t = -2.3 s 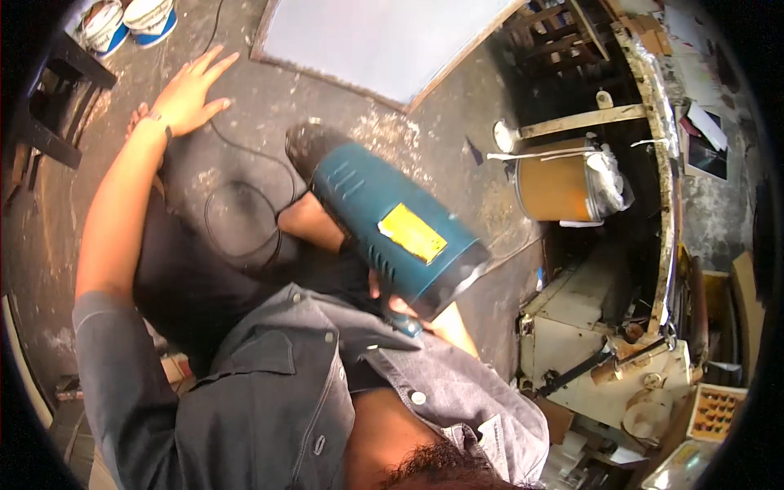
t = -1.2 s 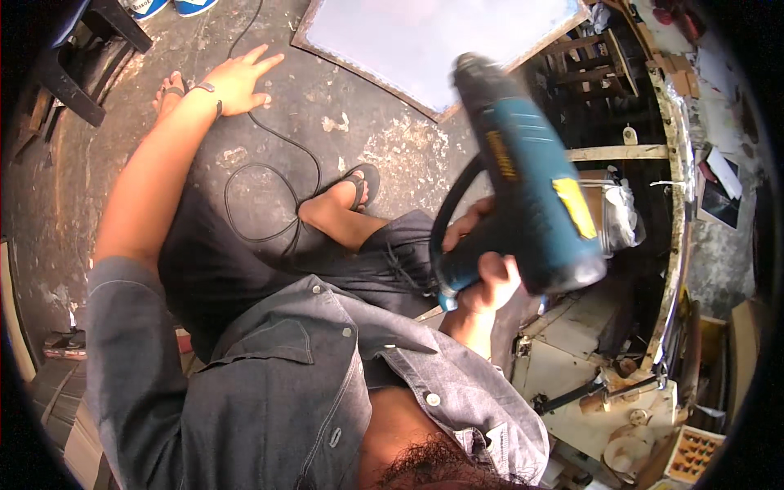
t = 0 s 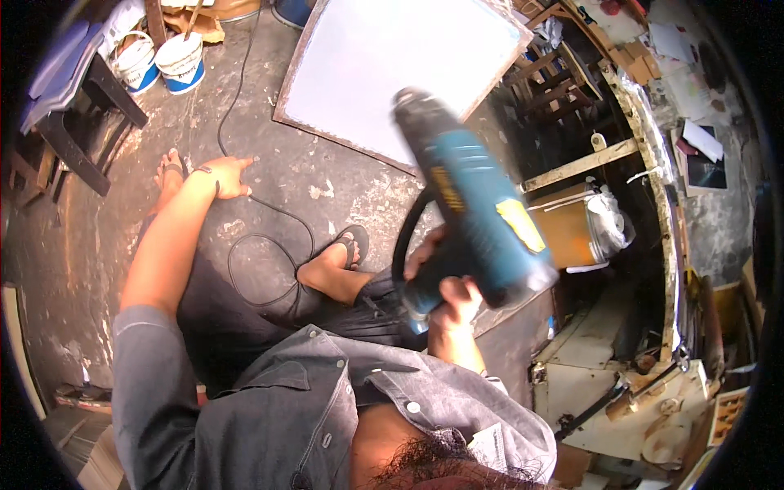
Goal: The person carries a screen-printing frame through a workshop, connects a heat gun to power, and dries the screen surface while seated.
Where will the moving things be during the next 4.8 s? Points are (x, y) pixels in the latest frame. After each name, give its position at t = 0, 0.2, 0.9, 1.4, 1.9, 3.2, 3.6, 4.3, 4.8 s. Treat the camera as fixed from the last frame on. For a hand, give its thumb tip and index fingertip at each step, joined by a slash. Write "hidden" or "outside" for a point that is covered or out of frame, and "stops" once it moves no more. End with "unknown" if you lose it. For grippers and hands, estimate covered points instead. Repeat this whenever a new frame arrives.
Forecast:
teal heat gun: (475, 211) (539, 229) (549, 261) (472, 242) (480, 218) (499, 186) (450, 201) (512, 211) (565, 238)
right hand: (445, 282)/(433, 227) (490, 284)/(479, 232) (499, 297)/(503, 248) (444, 274)/(443, 245) (443, 278)/(438, 229) (450, 281)/(456, 209) (427, 261)/(423, 226) (474, 264)/(470, 224) (512, 288)/(510, 236)

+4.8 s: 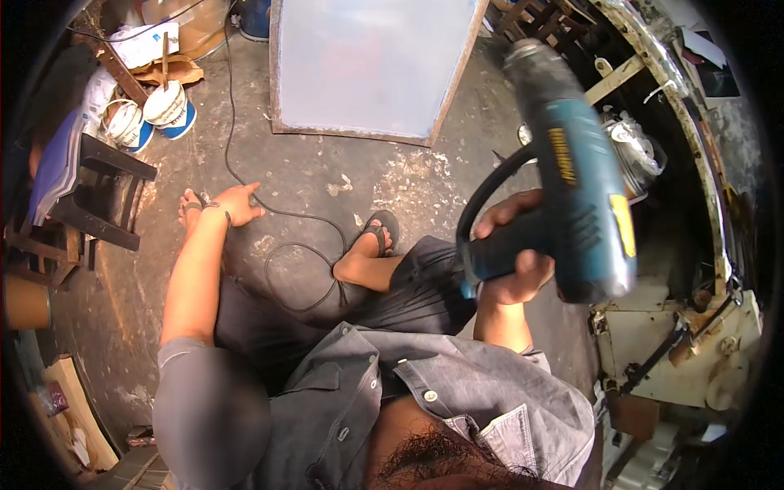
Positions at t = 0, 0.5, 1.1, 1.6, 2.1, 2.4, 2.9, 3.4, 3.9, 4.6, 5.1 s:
teal heat gun: (576, 181) (459, 203) (421, 160) (399, 159) (366, 215) (503, 167) (343, 243) (511, 194) (324, 252) (602, 179) (404, 196)
right hand: (523, 251)/(516, 191) (449, 245)/(442, 220) (399, 255)/(390, 205) (387, 280)/(371, 216) (372, 296)/(364, 253) (466, 251)/(451, 180) (369, 295)/(375, 250) (459, 263)/(479, 218) (376, 306)/(375, 248) (532, 237)/(546, 183) (400, 259)/(421, 208)

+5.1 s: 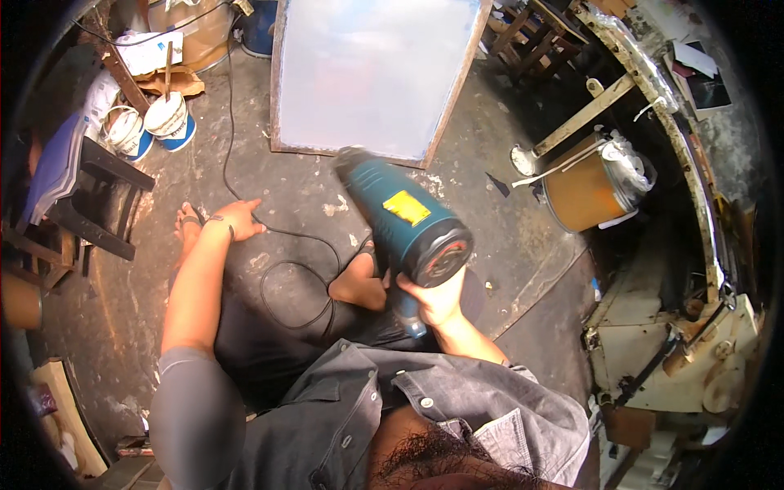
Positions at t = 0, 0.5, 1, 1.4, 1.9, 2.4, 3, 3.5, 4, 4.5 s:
teal heat gun: (402, 218) (441, 218) (533, 168) (397, 199) (505, 169) (343, 243) (270, 156) (199, 185) (179, 184) (181, 176)
wooden screen-printing frame: (371, 67) (371, 67) (371, 67) (371, 67) (371, 67) (371, 67) (371, 67) (371, 67) (364, 55) (366, 51)
right hand: (397, 279)/(418, 230) (423, 276)/(444, 247) (481, 248)/(489, 192) (409, 272)/(409, 220) (475, 255)/(471, 206) (366, 290)/(368, 253) (288, 201)/(305, 171) (243, 227)/(230, 198) outside outside

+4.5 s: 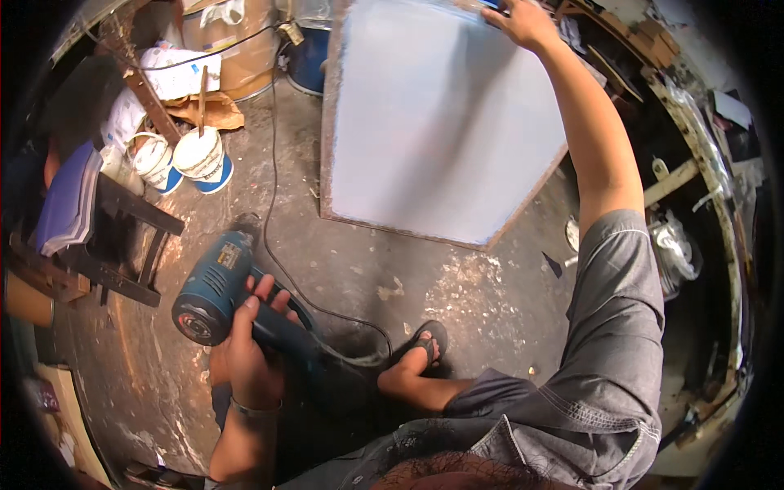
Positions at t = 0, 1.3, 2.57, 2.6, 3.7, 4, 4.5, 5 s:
teal heat gun: (218, 282) (225, 253) (237, 267) (236, 267) (228, 263) (222, 266) (221, 277) (223, 280)
wooden screen-printing frame: (441, 120) (575, 240) (614, 228) (613, 218) (482, 178) (469, 147) (446, 121) (432, 128)
left hand: (245, 298)/(254, 279) (240, 258)/(250, 247) (264, 273)/(269, 264) (263, 274)/(268, 264) (255, 270)/(262, 258) (247, 269)/(252, 259) (247, 284)/(255, 275) (247, 294)/(258, 280)
right hand: (483, 15)/(504, 5) (688, 184)/(676, 176) (695, 212)/(688, 208) (689, 192)/(680, 192) (601, 67)/(569, 73) (588, 34)/(554, 30) (526, 3)/(500, 3) (499, 36)/(483, 36)

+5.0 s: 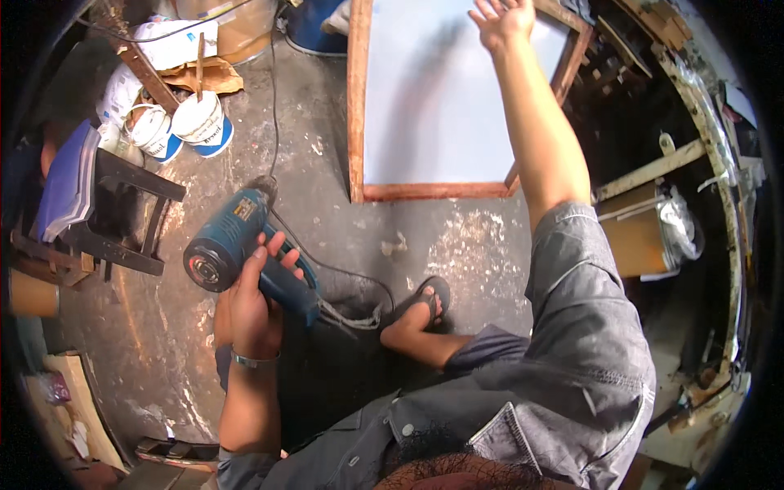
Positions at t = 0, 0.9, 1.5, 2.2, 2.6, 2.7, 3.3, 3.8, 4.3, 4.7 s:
teal heat gun: (233, 235) (354, 300) (335, 284) (352, 296) (358, 302) (358, 300) (368, 303) (363, 303) (361, 305) (371, 301)
wooden screen-printing frame: (443, 86) (468, 109) stops
left hand: (258, 247)/(268, 234) (369, 326)/(376, 320) (351, 304)/(356, 304) (369, 315)/(375, 316) (383, 320)/(391, 319) (382, 319)/(390, 316) (391, 328)/(394, 322) (386, 330)/(389, 325) (385, 337)/(387, 322) (375, 334)/(381, 325)
right hand: (514, 1)/outside (370, 362)/(367, 333) (398, 321)/(400, 336) (377, 354)/(368, 333) (377, 352)/(370, 329) (379, 348)/(371, 329) (380, 351)/(378, 332) (376, 348)/(374, 333) (380, 340)/(372, 331) (373, 340)/(363, 330)

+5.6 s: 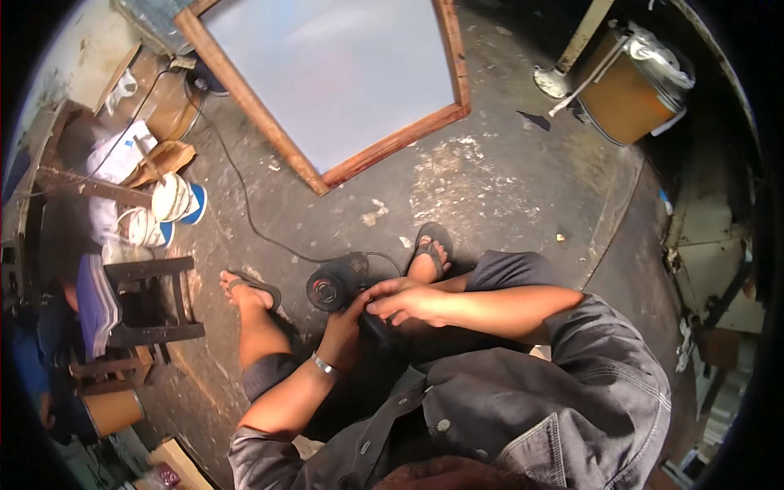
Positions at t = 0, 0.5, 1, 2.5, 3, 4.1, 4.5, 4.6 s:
teal heat gun: (339, 281) (337, 281) (337, 281) (363, 255) (380, 244) (456, 172) (428, 236) (433, 236)
left hand: (365, 295)/(378, 291) (361, 292)/(373, 289) (364, 294)/(369, 286) (388, 271)/(399, 266) (392, 276)/(402, 262) (384, 302)/(375, 281) (384, 300)/(373, 275) (384, 301)/(373, 274)
right hand: (370, 303)/(363, 299) (370, 299)/(364, 297) (370, 297)/(364, 297) (402, 239)/(386, 266) (392, 293)/(385, 262) (426, 268)/(424, 246) (428, 294)/(427, 270) (432, 292)/(432, 270)

